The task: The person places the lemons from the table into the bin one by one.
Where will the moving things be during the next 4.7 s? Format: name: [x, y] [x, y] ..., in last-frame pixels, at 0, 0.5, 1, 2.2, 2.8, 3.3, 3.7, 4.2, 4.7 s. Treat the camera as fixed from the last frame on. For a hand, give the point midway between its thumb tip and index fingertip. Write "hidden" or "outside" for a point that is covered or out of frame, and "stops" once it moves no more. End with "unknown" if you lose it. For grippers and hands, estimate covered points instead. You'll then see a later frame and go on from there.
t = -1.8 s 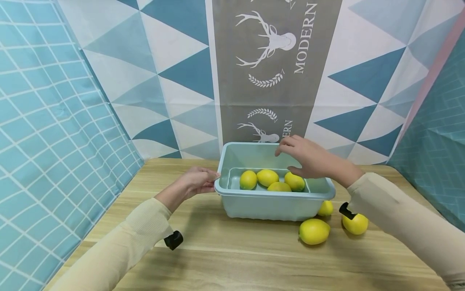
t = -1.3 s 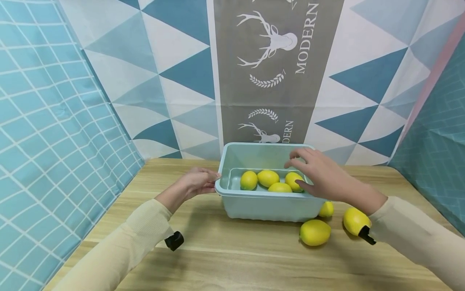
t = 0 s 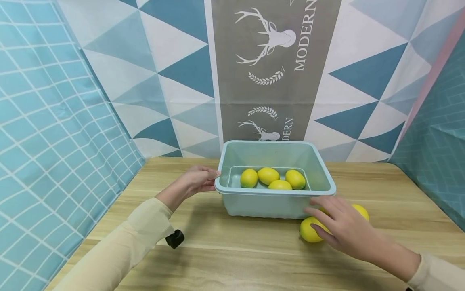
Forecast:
yellow lemon: [314, 230] [313, 230] [314, 230] [313, 234] [319, 243] [320, 244] [321, 244] [319, 235] [318, 229]
right hand: [306, 221] [308, 229] [309, 236] [305, 242] [309, 253] [312, 255] [314, 257] [312, 246] [310, 239]

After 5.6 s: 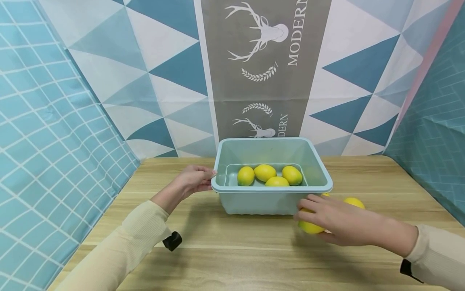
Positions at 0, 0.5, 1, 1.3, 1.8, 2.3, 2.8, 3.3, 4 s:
yellow lemon: [312, 221] [310, 219] [308, 217] [306, 213] [303, 207] [299, 196] [297, 183] [292, 172] [281, 157]
right hand: [303, 234] [303, 230] [301, 227] [299, 223] [296, 216] [292, 205] [290, 190] [286, 179] [275, 164]

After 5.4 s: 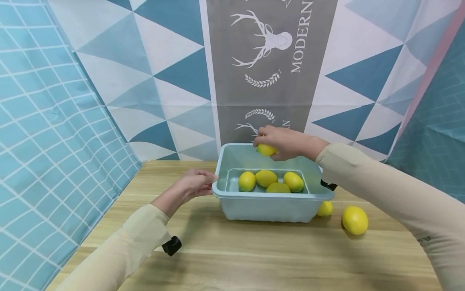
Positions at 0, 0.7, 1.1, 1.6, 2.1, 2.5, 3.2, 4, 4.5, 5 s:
yellow lemon: [267, 148] [262, 155] [262, 168] [244, 181] stops
right hand: [259, 154] [256, 163] [256, 172] [262, 156] [275, 159] [284, 163] [314, 162] [342, 168] [352, 188] [355, 203]

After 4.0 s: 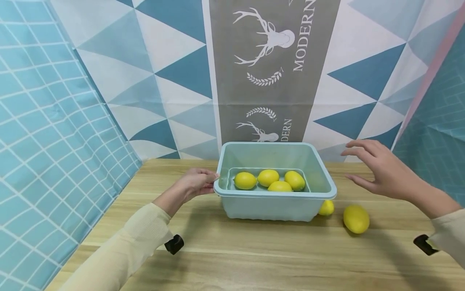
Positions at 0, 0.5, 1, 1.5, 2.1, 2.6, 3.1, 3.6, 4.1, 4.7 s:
yellow lemon: [356, 219] [356, 219] [356, 219] [356, 219] [354, 218] [358, 226] [362, 231] [361, 234] [359, 236] [357, 238]
right hand: [345, 167] [354, 188] [357, 202] [356, 218] [345, 226] [346, 232] [353, 238] [353, 240] [351, 243] [349, 245]

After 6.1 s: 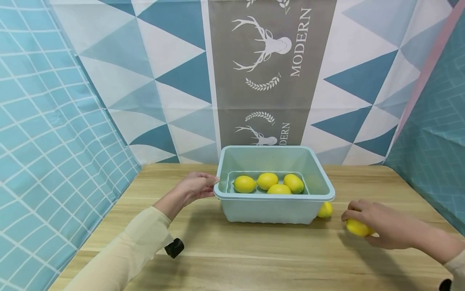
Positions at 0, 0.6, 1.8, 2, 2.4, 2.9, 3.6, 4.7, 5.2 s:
yellow lemon: [360, 226] [360, 218] [359, 199] [359, 197] [360, 193] [358, 188] [351, 180] [326, 163] [313, 159]
right hand: [353, 235] [354, 226] [353, 208] [354, 207] [354, 203] [353, 197] [344, 188] [318, 171] [307, 167]

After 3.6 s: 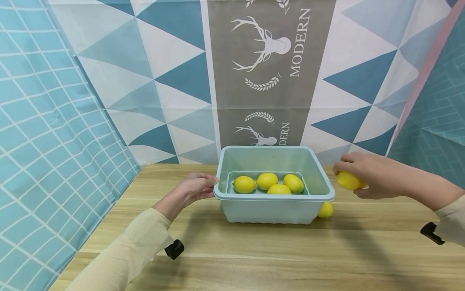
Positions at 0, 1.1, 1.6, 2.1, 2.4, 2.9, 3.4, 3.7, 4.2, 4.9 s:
yellow lemon: [351, 179] [326, 163] [313, 159] [302, 154] [295, 150] [287, 150] [279, 155] [274, 155] [269, 159] [256, 191]
right hand: [344, 188] [318, 171] [307, 166] [296, 161] [289, 157] [280, 156] [272, 161] [268, 161] [263, 165] [257, 168]

